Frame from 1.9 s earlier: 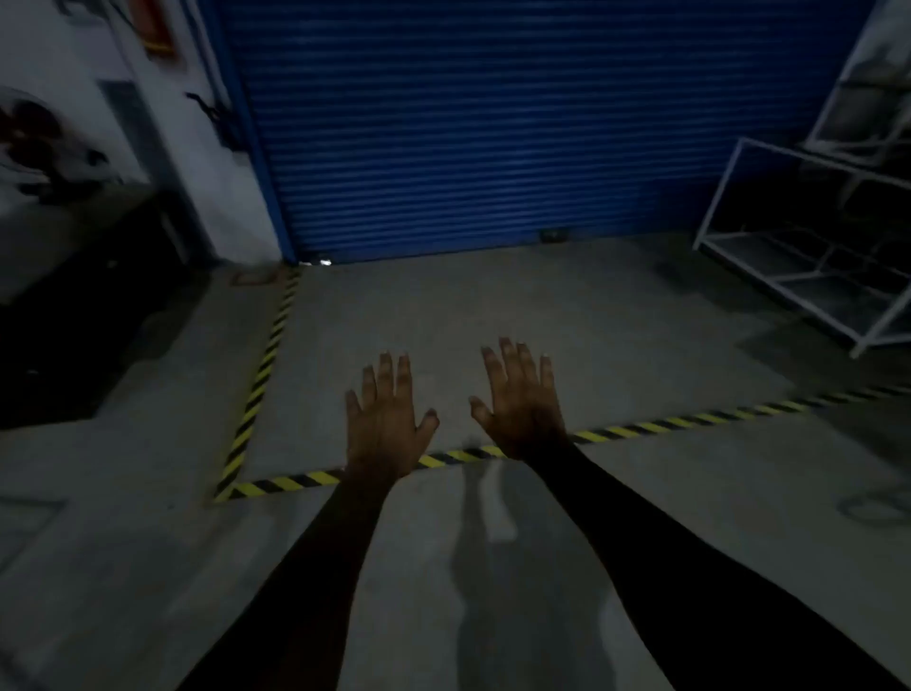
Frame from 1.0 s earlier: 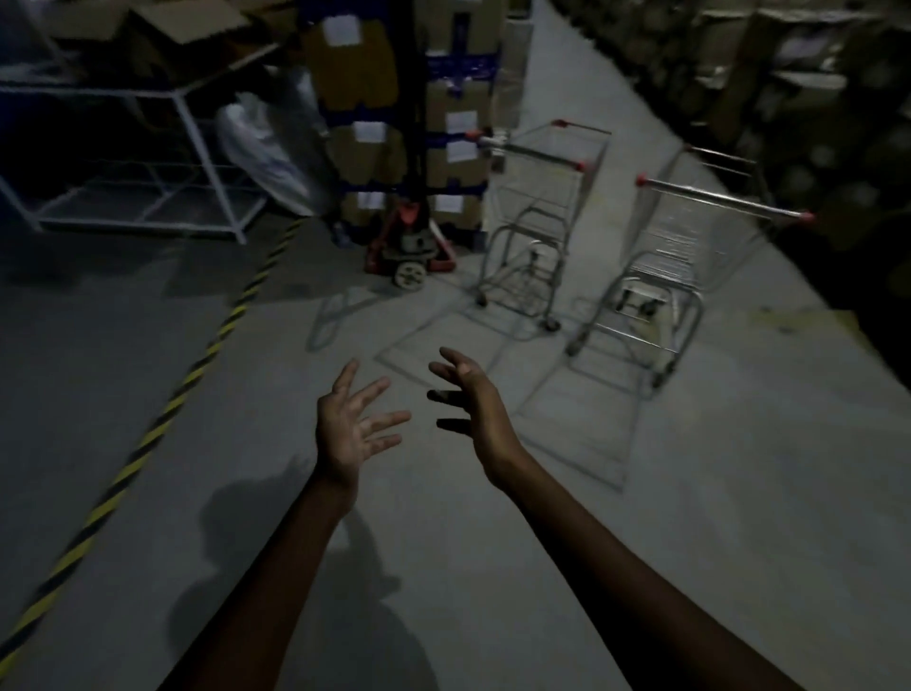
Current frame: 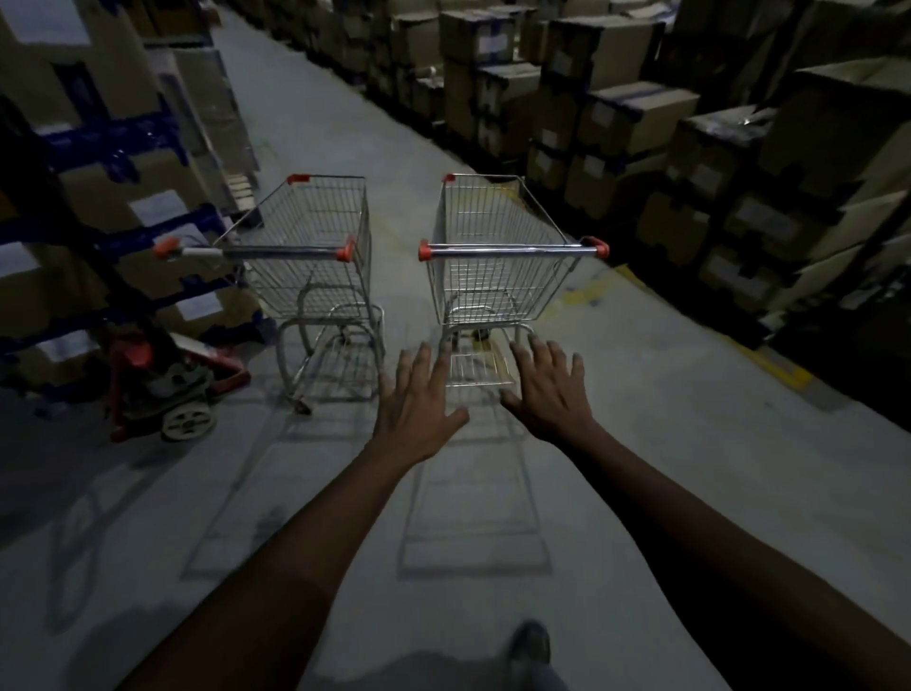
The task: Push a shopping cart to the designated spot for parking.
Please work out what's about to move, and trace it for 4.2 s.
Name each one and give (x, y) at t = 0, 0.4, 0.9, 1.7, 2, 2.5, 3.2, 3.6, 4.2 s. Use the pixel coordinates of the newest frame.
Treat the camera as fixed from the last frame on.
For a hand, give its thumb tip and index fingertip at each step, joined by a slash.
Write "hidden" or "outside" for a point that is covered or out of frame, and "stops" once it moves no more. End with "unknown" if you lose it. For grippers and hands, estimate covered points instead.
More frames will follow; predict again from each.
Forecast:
wire shopping cart with plain chrome handle: (491, 264) (491, 264) (495, 214) (499, 220) (512, 238) (529, 280) (507, 374) (473, 428) (391, 585)
left hand: (468, 397)/(442, 335) (507, 305)/(489, 256) (492, 270)/(484, 245) (483, 276)/(476, 277) (493, 303)/(484, 305) (515, 357)/(503, 358) (510, 500)/(489, 491) (506, 584)/(480, 579) outside
right hand: (500, 386)/(518, 339) (526, 300)/(536, 264) (532, 270)/(535, 257) (541, 275)/(544, 274) (555, 301)/(559, 300) (581, 354)/(585, 352) (586, 476)/(591, 468) (573, 523)/(574, 512) (531, 593)/(526, 579)

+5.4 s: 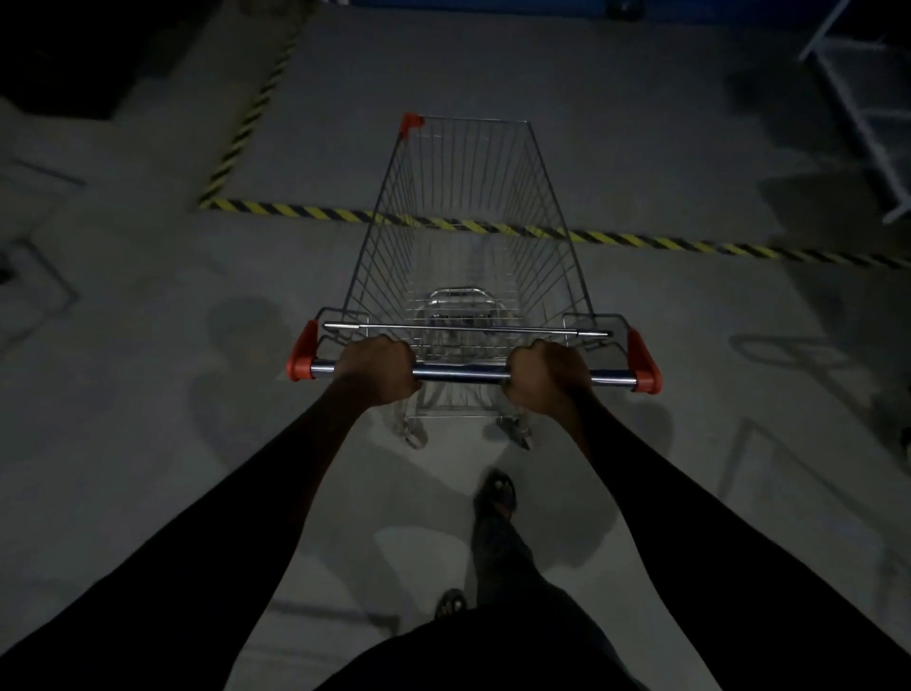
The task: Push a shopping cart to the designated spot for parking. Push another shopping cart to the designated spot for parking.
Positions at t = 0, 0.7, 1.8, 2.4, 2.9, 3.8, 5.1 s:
wire shopping cart with plain chrome handle: (465, 271) (287, 121) outside outside outside outside hidden
left hand: (415, 377)/(400, 364) (294, 226)/(274, 228) (185, 57)/(173, 59) outside outside outside outside
right hand: (509, 376)/(517, 368) (364, 206)/(371, 203) (241, 42)/(248, 43) outside outside outside outside

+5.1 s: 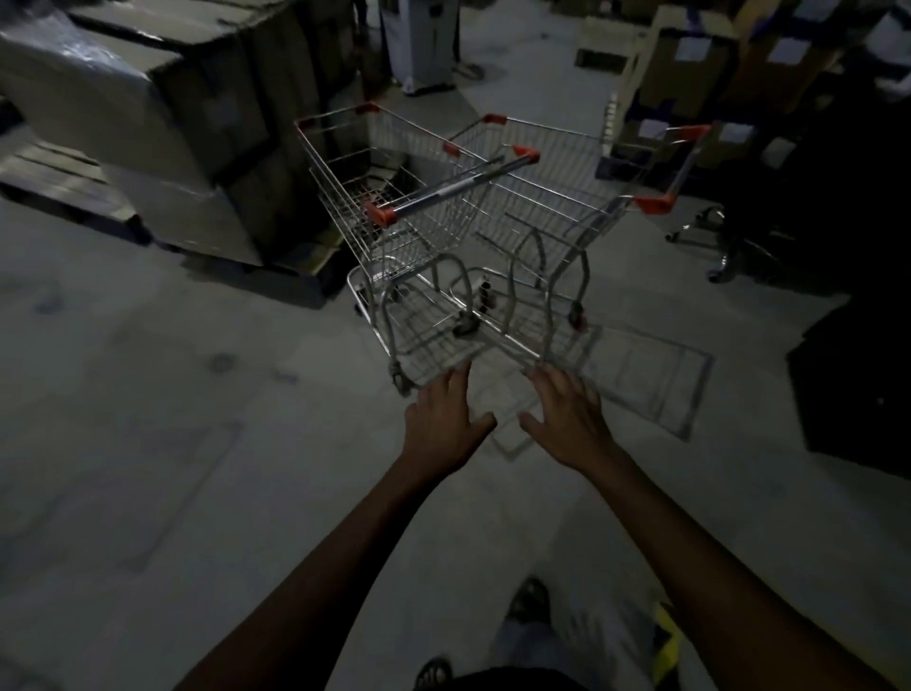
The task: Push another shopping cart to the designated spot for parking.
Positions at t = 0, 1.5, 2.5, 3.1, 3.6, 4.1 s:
wire shopping cart with white-banded handle: (399, 214) (416, 128) (398, 142) (337, 184) (223, 274) (84, 441)
left hand: (492, 411)/(463, 356) (442, 207)/(428, 206) (415, 250)/(402, 254) (388, 298)/(372, 307) (323, 385)/(304, 399) (257, 516)/(236, 540)
right hand: (519, 410)/(529, 363) (481, 187)/(482, 183) (454, 221)/(455, 220) (430, 267)/(428, 250) (359, 327)/(353, 310) (252, 427)/(250, 418)

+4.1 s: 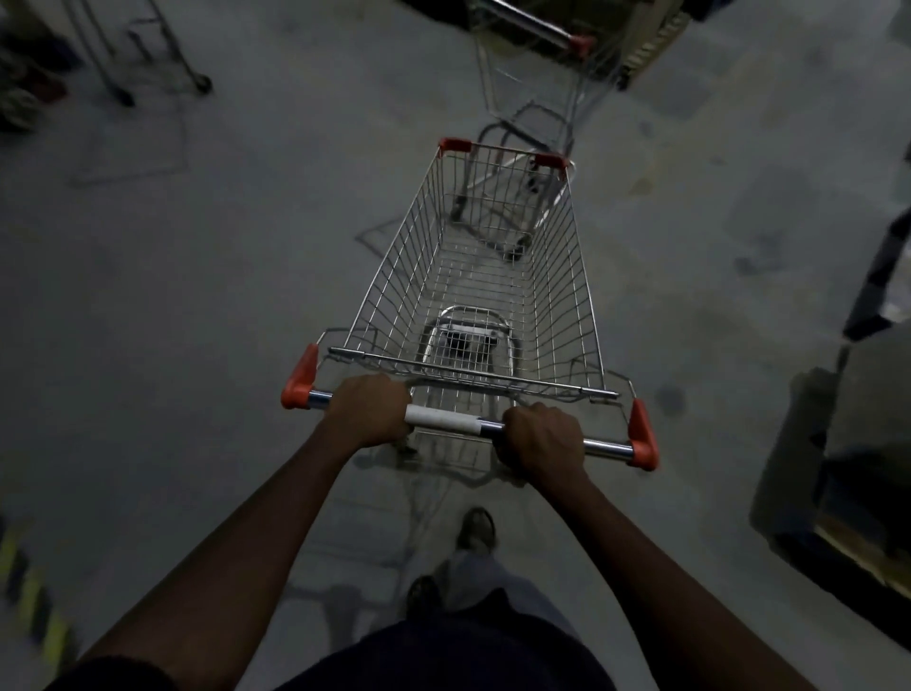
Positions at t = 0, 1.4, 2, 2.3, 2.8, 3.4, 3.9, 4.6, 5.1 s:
wire shopping cart with white-banded handle: (481, 296) outside outside outside outside outside outside outside outside
left hand: (404, 423)/(396, 404) outside outside outside outside outside outside outside outside
right hand: (497, 429)/(511, 427) (67, 247)/(90, 240) outside outside outside outside outside outside outside

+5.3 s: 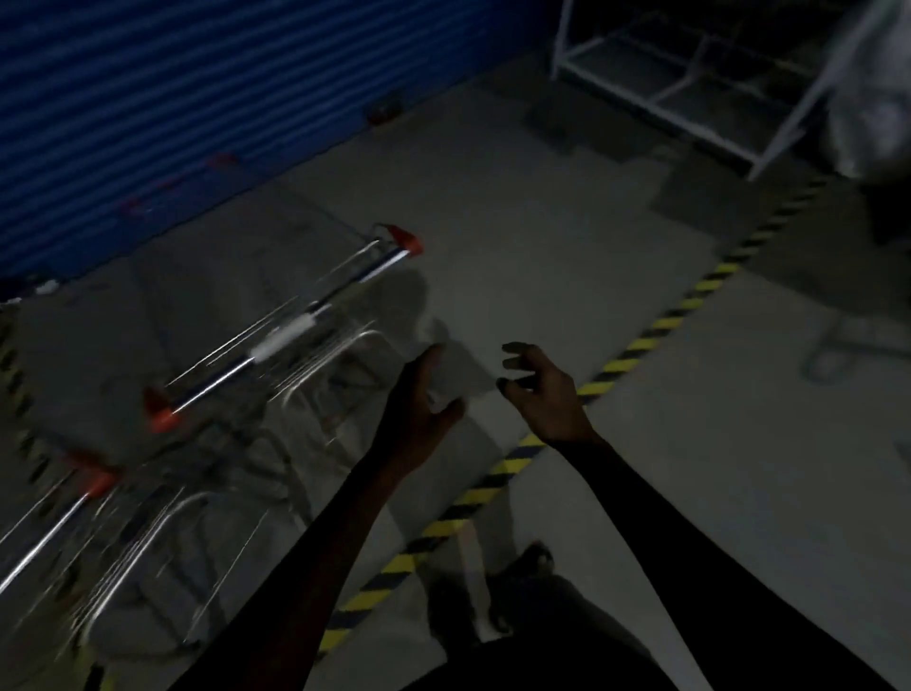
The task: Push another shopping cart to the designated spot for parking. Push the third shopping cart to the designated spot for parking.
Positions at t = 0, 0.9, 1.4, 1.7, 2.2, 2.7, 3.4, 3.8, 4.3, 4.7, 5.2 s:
left hand: (469, 396)/(442, 346) outside outside outside outside outside outside outside outside outside outside
right hand: (499, 378)/(504, 347) outside outside outside outside outside outside outside outside outside outside

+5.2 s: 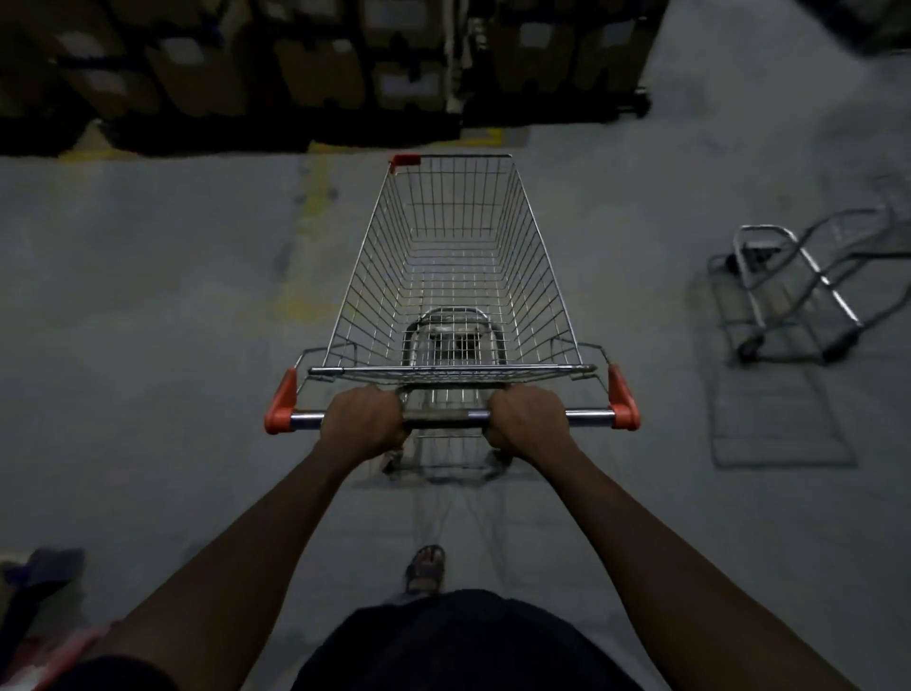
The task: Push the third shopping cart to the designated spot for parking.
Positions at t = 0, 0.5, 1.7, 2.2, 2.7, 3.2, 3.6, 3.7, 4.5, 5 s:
wire shopping cart with dark-banded handle: (454, 299) (565, 310) outside outside outside outside hidden hidden hidden hidden
left hand: (407, 423)/(387, 415) (481, 398)/(467, 389) (890, 638)/(879, 601) outside outside outside unknown
right hand: (491, 422)/(500, 413) (563, 439)/(576, 433) outside outside outside outside unknown

